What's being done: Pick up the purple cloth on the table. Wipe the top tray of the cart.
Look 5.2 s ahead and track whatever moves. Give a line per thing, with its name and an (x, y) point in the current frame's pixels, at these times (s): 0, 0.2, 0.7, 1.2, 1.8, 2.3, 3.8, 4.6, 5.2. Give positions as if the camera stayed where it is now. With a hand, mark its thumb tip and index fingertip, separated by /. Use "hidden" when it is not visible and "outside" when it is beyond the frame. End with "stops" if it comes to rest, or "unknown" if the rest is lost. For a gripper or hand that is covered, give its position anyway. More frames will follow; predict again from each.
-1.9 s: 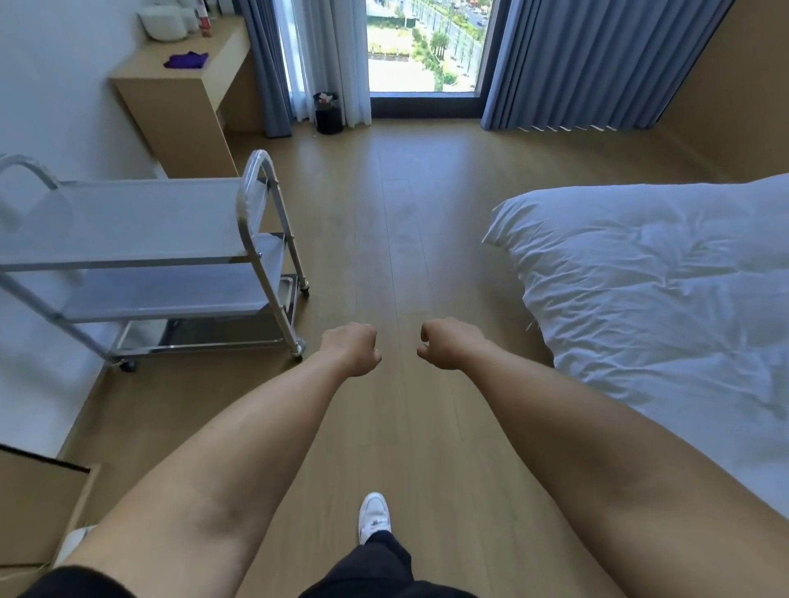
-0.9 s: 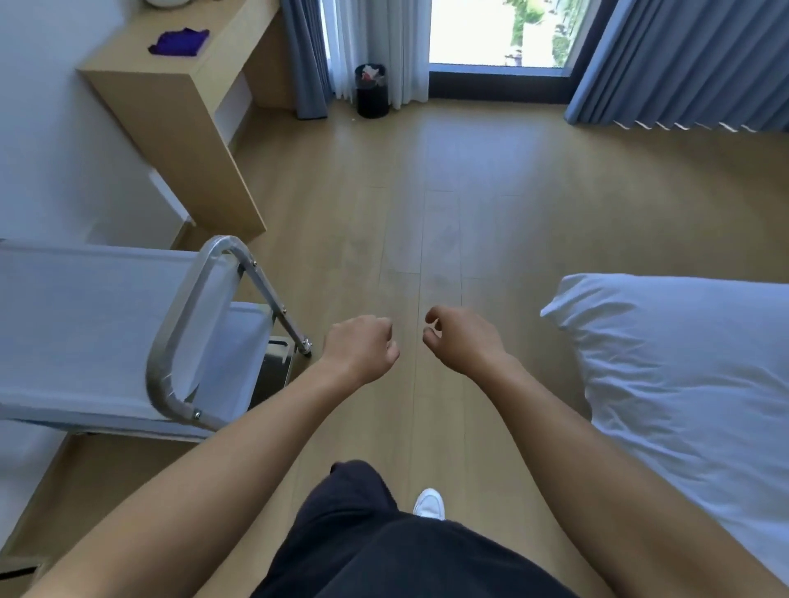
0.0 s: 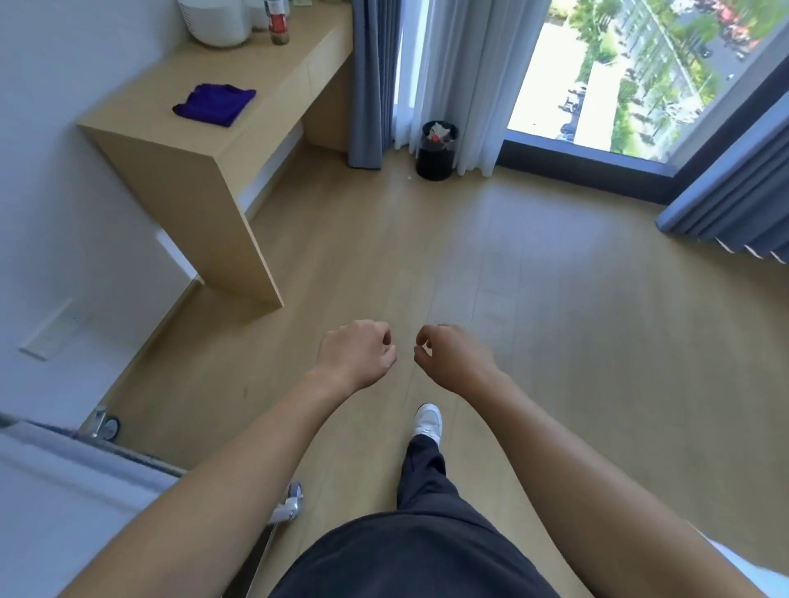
purple cloth: (215, 104) (215, 104) (215, 104) (215, 104) (216, 103) (213, 102) (203, 98) (178, 142) (144, 229)
left hand: (390, 343)/(386, 343) (387, 260)/(384, 265) (319, 160)/(320, 166) (225, 82)/(224, 88) (190, 98)/(186, 103) (207, 95)/(184, 100) (189, 95)/(180, 90) (173, 133)/(151, 129) (133, 236)/(118, 241)
right hand: (419, 342)/(420, 337) (415, 253)/(416, 246) (342, 156)/(342, 155) (248, 79)/(247, 81) (209, 104)/(183, 83) (191, 86)/(196, 90) (205, 85)/(197, 81) (183, 130)/(177, 130) (141, 219)/(126, 213)

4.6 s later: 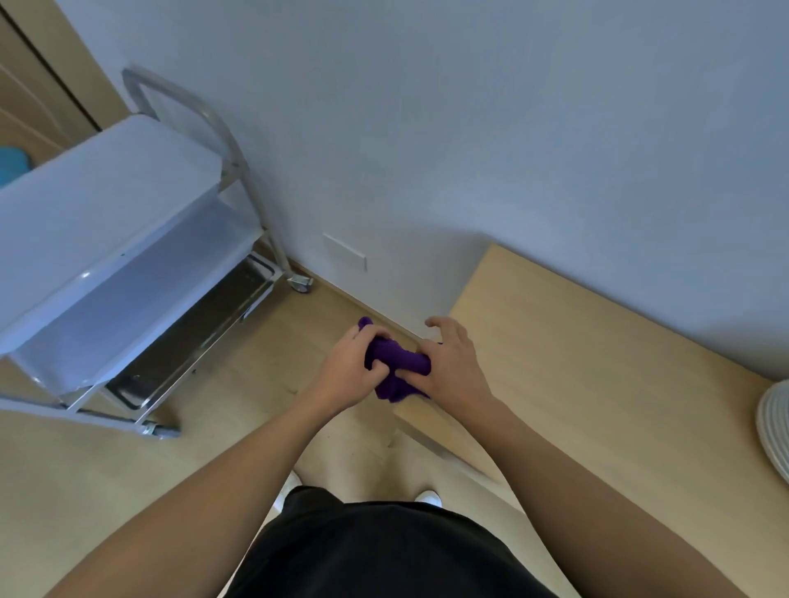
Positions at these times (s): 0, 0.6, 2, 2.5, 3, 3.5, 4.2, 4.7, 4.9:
purple cloth: (393, 365) (200, 331) (6, 270) outside outside outside outside (9, 257) outside
left hand: (381, 363)/(389, 334) (172, 324)/(177, 309) outside outside outside outside outside outside outside
right hand: (400, 375)/(419, 364) (182, 332)/(187, 317) outside/(0, 282) outside outside outside outside (8, 282)/outside outside

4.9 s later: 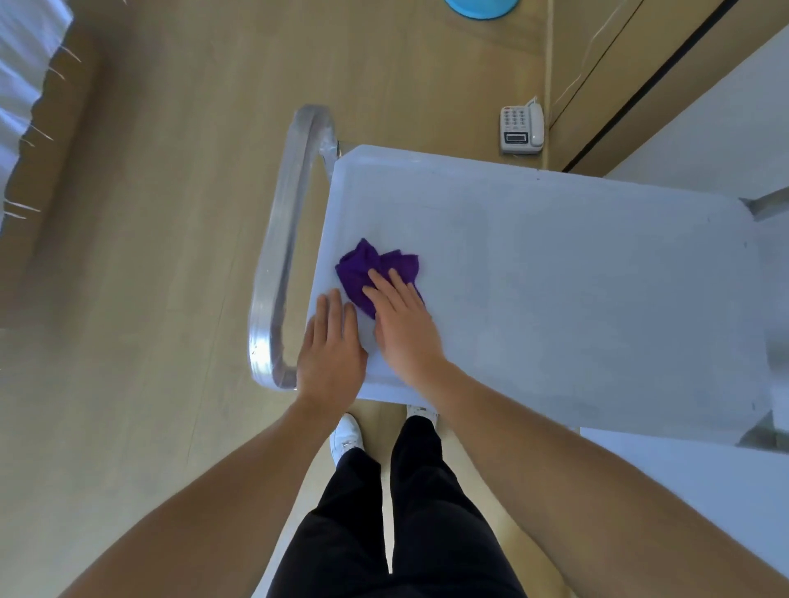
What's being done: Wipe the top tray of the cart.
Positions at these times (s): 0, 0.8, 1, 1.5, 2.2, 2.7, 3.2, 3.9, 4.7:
purple cloth: (375, 275) (362, 228) (355, 281) (350, 248) (448, 153) (439, 153) (447, 176) (469, 247) (481, 293)
left hand: (349, 346)/(341, 311) (341, 335)/(338, 310) (347, 339)/(339, 321) (341, 332)/(338, 313) (364, 298)/(359, 271) (366, 296)/(361, 268) (370, 295)/(367, 267) (378, 301)/(378, 276) (437, 325)/(437, 296)
right hand: (381, 316)/(367, 286) (373, 267)/(352, 242) (370, 326)/(346, 300) (361, 286)/(341, 264) (438, 184)/(440, 152) (428, 184)/(430, 177) (442, 196)/(444, 175) (452, 273)/(452, 253) (471, 329)/(467, 302)

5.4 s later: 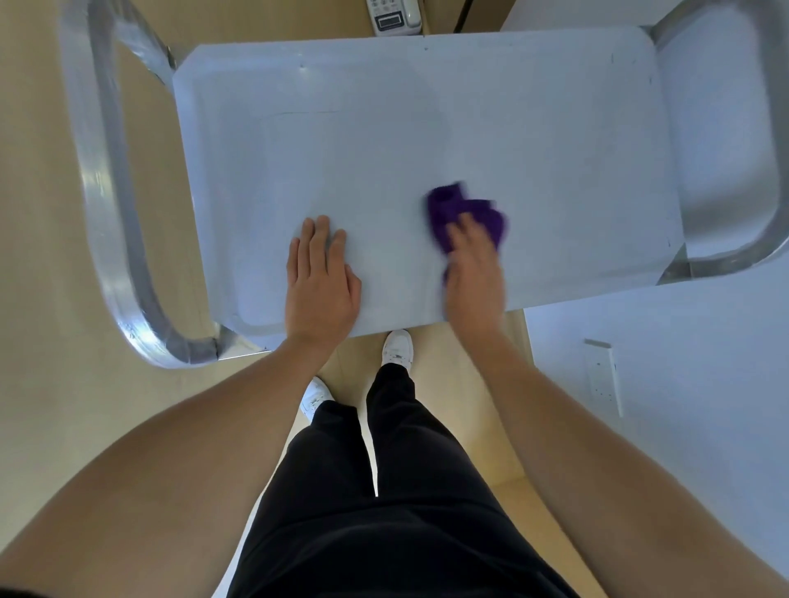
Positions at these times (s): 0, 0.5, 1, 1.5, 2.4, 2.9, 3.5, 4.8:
purple cloth: (464, 219) (401, 219) (392, 170) (345, 119) (421, 176) (441, 209) (540, 218) (559, 210)
left hand: (339, 267)/(334, 235) (335, 269)/(336, 234) (335, 230)/(340, 207) (341, 228)/(337, 205) (336, 227)/(339, 203) (380, 246)/(386, 219) (468, 258)/(477, 234) (482, 261)/(488, 238)
right hand: (461, 269)/(456, 233) (416, 268)/(404, 227) (404, 212)/(386, 174) (351, 170)/(330, 122) (424, 228)/(409, 185) (436, 252)/(428, 214) (519, 259)/(521, 226) (572, 256)/(555, 220)

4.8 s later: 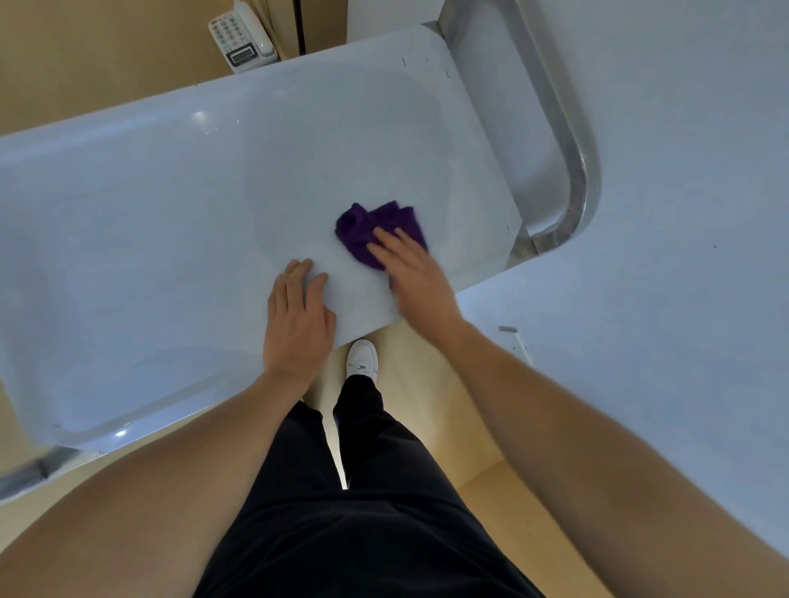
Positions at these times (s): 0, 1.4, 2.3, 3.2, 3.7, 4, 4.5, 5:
purple cloth: (380, 234) (364, 184) (440, 107) (320, 83) (194, 176) (375, 153) (266, 232) (192, 280)
left hand: (313, 307)/(316, 280) (309, 268)/(307, 247) (326, 220)/(323, 195) (326, 215)/(321, 190) (199, 280)/(185, 253) (206, 293)/(190, 261) (194, 321)/(178, 288) (180, 347)/(165, 310)
right hand: (407, 276)/(379, 245) (392, 219)/(368, 194) (436, 138)/(430, 116) (339, 120)/(320, 90) (229, 214)/(194, 189) (374, 196)/(369, 163) (302, 277)/(271, 244) (214, 331)/(185, 295)

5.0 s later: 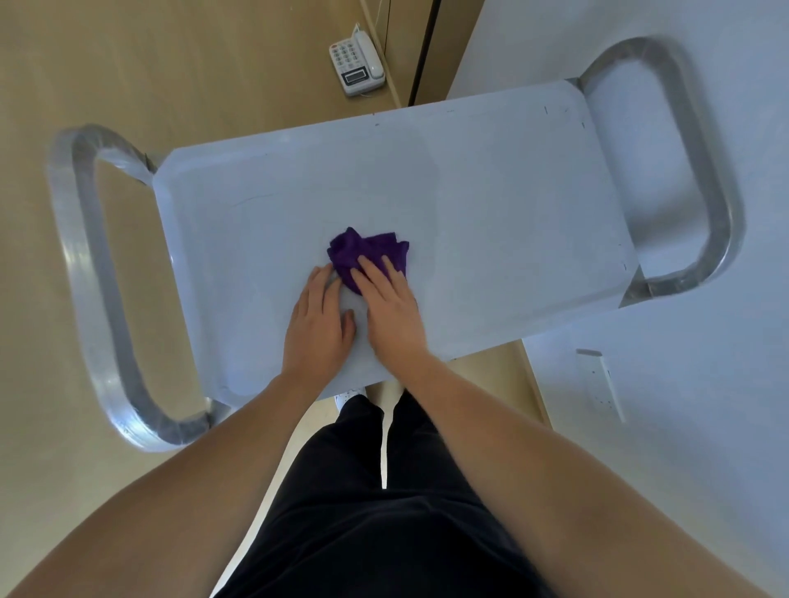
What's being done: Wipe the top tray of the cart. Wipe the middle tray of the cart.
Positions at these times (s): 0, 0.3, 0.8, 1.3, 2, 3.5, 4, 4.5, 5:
purple cloth: (366, 258) (454, 204) (369, 174) (362, 225) (431, 311) (330, 359) (281, 317) (277, 348) (288, 337)
left hand: (345, 315)/(337, 280) (333, 319)/(325, 289) (334, 315)/(326, 284) (333, 318)/(326, 286) (360, 351)/(351, 311) (300, 386)/(300, 371) (291, 381)/(292, 371) (291, 384)/(288, 381) (290, 379)/(289, 377)
right hand: (375, 305)/(359, 270) (452, 247)/(449, 209) (392, 213)/(373, 187) (384, 264)/(361, 236) (425, 346)/(420, 319) (340, 369)/(326, 356) (296, 327)/(278, 316) (295, 352)/(279, 346) (301, 342)/(285, 333)

